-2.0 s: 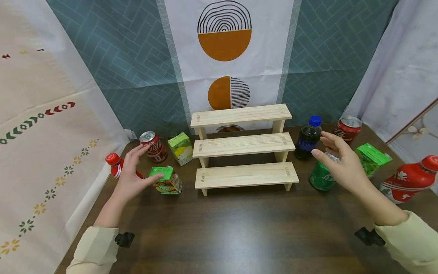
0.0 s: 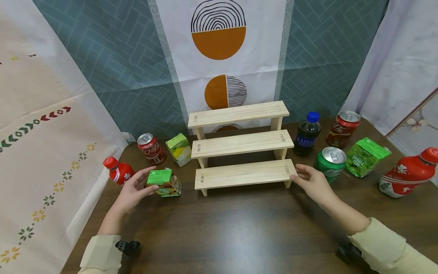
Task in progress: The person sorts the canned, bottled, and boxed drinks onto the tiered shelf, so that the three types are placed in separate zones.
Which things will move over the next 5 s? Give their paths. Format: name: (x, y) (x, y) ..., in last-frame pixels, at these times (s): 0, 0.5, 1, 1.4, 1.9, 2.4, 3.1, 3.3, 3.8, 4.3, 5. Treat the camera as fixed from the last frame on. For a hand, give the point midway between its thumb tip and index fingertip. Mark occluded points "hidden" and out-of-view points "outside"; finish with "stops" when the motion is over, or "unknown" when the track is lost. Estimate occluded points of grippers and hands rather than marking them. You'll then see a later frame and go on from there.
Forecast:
green and orange juice box: (166, 183) (165, 184) (167, 186) (168, 184) (165, 167) (166, 137) (178, 107) (185, 101) (201, 98) (202, 102) (202, 102)
left hand: (154, 177) (152, 180) (154, 181) (156, 178) (153, 160) (153, 128) (165, 93) (172, 87) (190, 86) stops

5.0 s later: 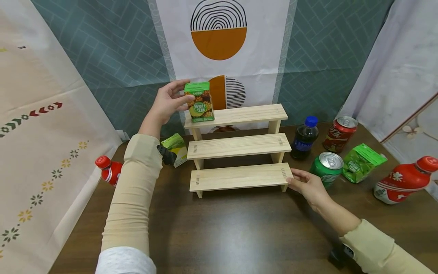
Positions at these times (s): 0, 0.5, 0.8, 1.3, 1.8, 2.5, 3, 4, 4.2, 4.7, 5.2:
light green pear juice box: (177, 149) (177, 149) (177, 149) (177, 149) (177, 149) (173, 153) (174, 155) (169, 158) (168, 156) (168, 151) (189, 146)
left hand: (189, 88) (179, 90) (171, 103) (170, 129) (169, 141) (165, 144) (167, 148) (158, 151) (157, 148) (156, 142) (177, 135)

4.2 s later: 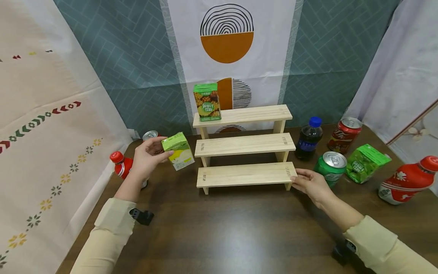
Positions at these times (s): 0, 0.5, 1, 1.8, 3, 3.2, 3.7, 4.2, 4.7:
light green pear juice box: (179, 151) (179, 146) (198, 141) (236, 111) (243, 99) stops
left hand: (168, 145) (167, 139) (187, 132) (227, 100) (235, 85) (234, 84) (232, 82) (235, 82) (231, 92)

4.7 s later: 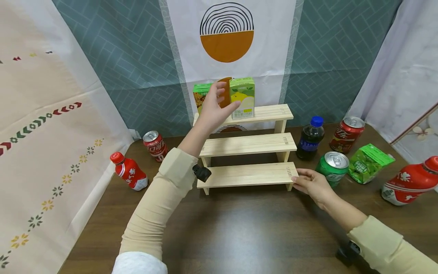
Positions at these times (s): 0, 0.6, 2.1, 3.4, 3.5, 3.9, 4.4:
left hand: (231, 92) (193, 101) (149, 134) (150, 139) (151, 140) (150, 140) (153, 142)

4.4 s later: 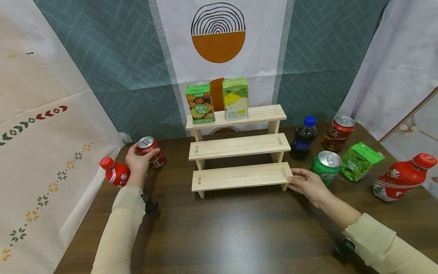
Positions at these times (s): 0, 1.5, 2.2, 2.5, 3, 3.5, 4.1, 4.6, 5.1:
red Coca-Cola can: (152, 152) (155, 154) (159, 144) (166, 142) (180, 140) (192, 140) (199, 136) stops
left hand: (145, 145) (146, 145) (151, 134) (159, 131) (175, 130) (188, 130) (195, 125) stops

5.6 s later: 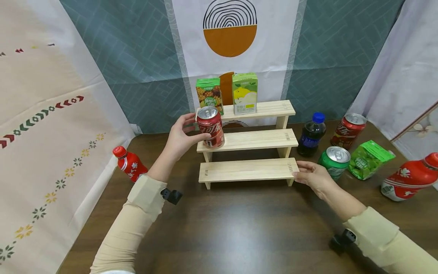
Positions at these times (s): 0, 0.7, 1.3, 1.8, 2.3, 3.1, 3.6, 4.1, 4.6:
small red bottle with white pattern: (131, 164) (131, 164) (131, 164) (131, 164) (131, 164) (139, 162) (143, 164) (147, 164) (157, 159)
left hand: (200, 123) (164, 125) (125, 121) (117, 133) (122, 143) (130, 160) (132, 164) (135, 164) (145, 162)

